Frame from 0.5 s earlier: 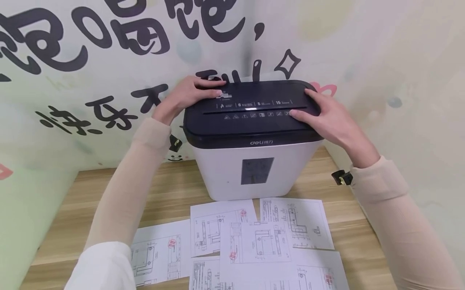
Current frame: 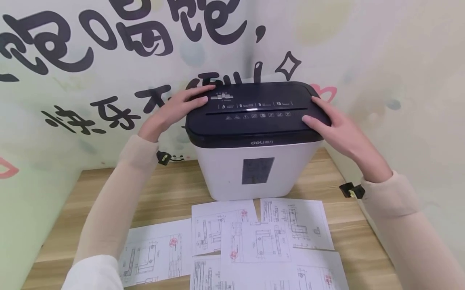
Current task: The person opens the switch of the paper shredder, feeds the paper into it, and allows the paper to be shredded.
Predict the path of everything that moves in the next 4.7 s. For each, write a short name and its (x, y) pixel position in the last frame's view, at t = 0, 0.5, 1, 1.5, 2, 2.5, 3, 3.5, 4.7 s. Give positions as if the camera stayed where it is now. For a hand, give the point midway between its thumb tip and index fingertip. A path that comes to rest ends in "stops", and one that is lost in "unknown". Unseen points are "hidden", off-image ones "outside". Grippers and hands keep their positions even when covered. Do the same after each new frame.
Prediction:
left hand: (210, 93) (194, 105) (179, 122) (173, 139) (179, 162) (187, 183) (202, 205) (219, 226) (230, 229)
right hand: (306, 107) (319, 119) (326, 132) (323, 144) (316, 160) (307, 174) (299, 194) (285, 213) (278, 228)

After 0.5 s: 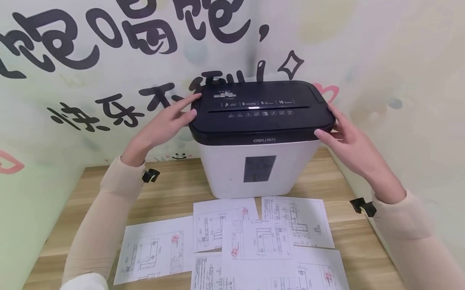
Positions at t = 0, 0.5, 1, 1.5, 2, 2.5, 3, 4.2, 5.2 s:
left hand: (198, 103) (183, 120) (176, 137) (182, 159) (189, 180) (204, 202) (221, 223) (231, 227) (226, 226)
right hand: (321, 117) (329, 131) (325, 142) (318, 158) (309, 173) (301, 193) (286, 211) (279, 227) (285, 227)

